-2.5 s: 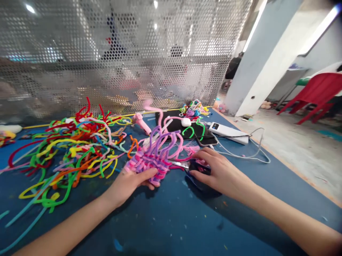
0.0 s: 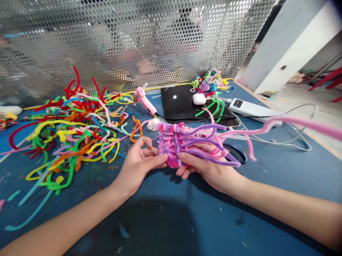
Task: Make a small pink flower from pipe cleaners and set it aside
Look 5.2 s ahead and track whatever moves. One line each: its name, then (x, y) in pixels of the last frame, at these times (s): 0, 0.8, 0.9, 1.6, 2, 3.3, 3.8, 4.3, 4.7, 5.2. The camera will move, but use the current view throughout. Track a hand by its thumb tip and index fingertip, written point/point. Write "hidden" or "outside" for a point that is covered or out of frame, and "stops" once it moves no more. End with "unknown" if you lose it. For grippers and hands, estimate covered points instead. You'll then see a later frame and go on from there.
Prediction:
translucent glue stick: hidden hidden hidden hidden hidden (231, 135) (225, 135) (220, 136) (199, 137) (220, 133)
left hand: (169, 156)/(153, 149) (170, 155)/(155, 145) (170, 154)/(154, 149) (169, 165)/(172, 165) (172, 162)/(160, 163) (171, 159)/(162, 159) (171, 165)/(175, 161) (170, 159)/(166, 160) (167, 153)/(156, 157) (177, 167)/(176, 160)
right hand: (179, 155)/(177, 161) (177, 157)/(176, 161) (176, 159)/(175, 162) (179, 157)/(183, 165) (178, 161)/(182, 163) (178, 158)/(178, 163) (180, 154)/(178, 161) (176, 159)/(180, 167) (174, 160)/(178, 166) (177, 153)/(185, 163)

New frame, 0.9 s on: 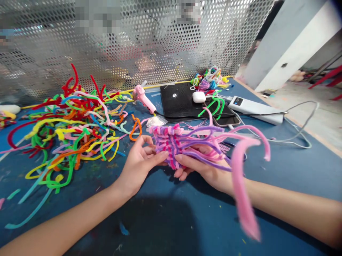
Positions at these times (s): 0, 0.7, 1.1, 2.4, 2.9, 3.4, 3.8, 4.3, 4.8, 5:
translucent glue stick: hidden hidden hidden (231, 132) (225, 133) (220, 134) (198, 135) (219, 131) hidden hidden
left hand: (170, 152)/(153, 147) (168, 163)/(171, 163) (171, 160)/(160, 161) (170, 157)/(161, 157) (171, 163)/(174, 159) (169, 157)/(165, 158) (166, 151)/(155, 155) (177, 165)/(176, 158) (168, 162)/(171, 156) (166, 160)/(169, 157)
right hand: (175, 157)/(174, 160) (179, 155)/(182, 163) (177, 159)/(181, 161) (177, 156)/(178, 161) (179, 152)/(177, 159) (176, 157)/(179, 165) (173, 158)/(177, 164) (177, 151)/(185, 161) (179, 158)/(181, 158) (180, 155)/(178, 158)

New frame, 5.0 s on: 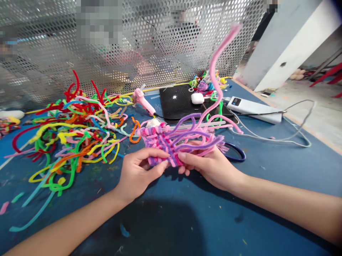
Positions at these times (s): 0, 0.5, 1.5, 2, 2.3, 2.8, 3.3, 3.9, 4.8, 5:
translucent glue stick: hidden hidden hidden hidden hidden hidden (239, 156) (232, 149) (211, 131) hidden
left hand: (165, 162)/(168, 158) (173, 167)/(173, 158) (170, 156)/(156, 157) (177, 167)/(170, 161) (171, 154)/(155, 159) (175, 165)/(176, 162) (173, 156)/(150, 148) (173, 164)/(173, 162) (158, 145)/(144, 135) (161, 150)/(159, 137)
right hand: (178, 156)/(176, 160) (177, 161)/(180, 162) (174, 166)/(176, 163) (174, 156)/(179, 159) (175, 159)/(179, 161) (175, 154)/(184, 164) unknown

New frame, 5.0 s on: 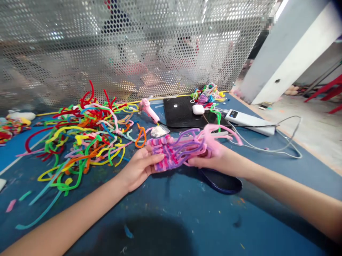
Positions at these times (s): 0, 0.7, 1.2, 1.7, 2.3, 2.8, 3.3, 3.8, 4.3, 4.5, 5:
pink and purple woven pipe cleaner piece: (168, 154) (163, 159) (163, 168) (160, 161) (165, 170) (155, 155) (137, 143) (122, 136) (139, 133) (142, 132) (148, 136)
scissors with dark blue handles: (216, 176) (216, 176) (216, 176) (216, 176) (216, 176) (216, 176) (212, 162) (232, 157) (199, 176) (201, 183) (204, 190)
translucent glue stick: hidden hidden hidden (194, 107) (214, 134) stops
left hand: (166, 155)/(164, 143) (163, 155)/(165, 147) (170, 162)/(171, 155) (163, 155)/(166, 148) (173, 165)/(176, 154) (157, 150)/(160, 146) (152, 147)/(146, 145) (144, 141)/(139, 141) (164, 140)/(159, 143) (166, 141)/(163, 144) (168, 140)/(166, 135)
right hand: (190, 164)/(192, 161) (214, 136)/(206, 136) (195, 158)/(190, 163) (212, 119)/(211, 117) (172, 156)/(170, 161) (207, 150)/(207, 149) (218, 165)/(218, 158) (212, 164)/(225, 151) (191, 166)/(198, 176) (190, 167)/(200, 178) (191, 173)/(207, 188)

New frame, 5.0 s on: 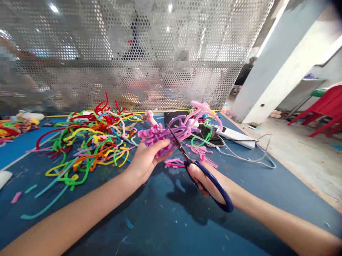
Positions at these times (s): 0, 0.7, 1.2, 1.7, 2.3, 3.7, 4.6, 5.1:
pink and purple woven pipe cleaner piece: (156, 138) (159, 138) (162, 141) (163, 145) (165, 145) (183, 147) (183, 148) (184, 145)
scissors with dark blue handles: (194, 168) (197, 171) (196, 170) (194, 173) (199, 171) hidden (231, 158) (231, 158)
left hand: (171, 142)/(169, 138) (175, 140)/(169, 134) (180, 144)/(176, 140) (177, 141)/(173, 138) (178, 142)/(173, 140) (171, 159)/(178, 158) (168, 162)/(177, 164) (176, 149)/(166, 148)
right hand: (187, 164)/(198, 181) (192, 159)/(190, 186) (187, 161)/(189, 185) (185, 159)/(185, 185) (187, 156)/(191, 185) (184, 148)/(183, 147) stops

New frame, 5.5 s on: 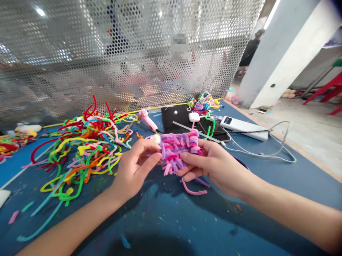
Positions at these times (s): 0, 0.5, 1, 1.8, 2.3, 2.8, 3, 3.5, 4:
pink and purple woven pipe cleaner piece: (179, 151) (179, 151) (184, 150) (189, 156) (191, 154) (192, 155) (186, 155) (189, 177) (184, 184)
left hand: (162, 156)/(160, 154) (162, 168)/(170, 166) (165, 167)/(169, 160) (173, 169)/(169, 165) (170, 168)/(171, 169) (167, 160)/(163, 159) (164, 156)/(160, 156) (170, 159)/(167, 159) (172, 162)/(168, 161)
right hand: (177, 155)/(178, 152) (177, 157)/(179, 155) (180, 156)/(177, 155) (176, 165)/(175, 158) (183, 152)/(176, 152) (186, 149)/(183, 148) (188, 147)/(183, 148) (177, 169)/(177, 170) (175, 174)/(170, 172)

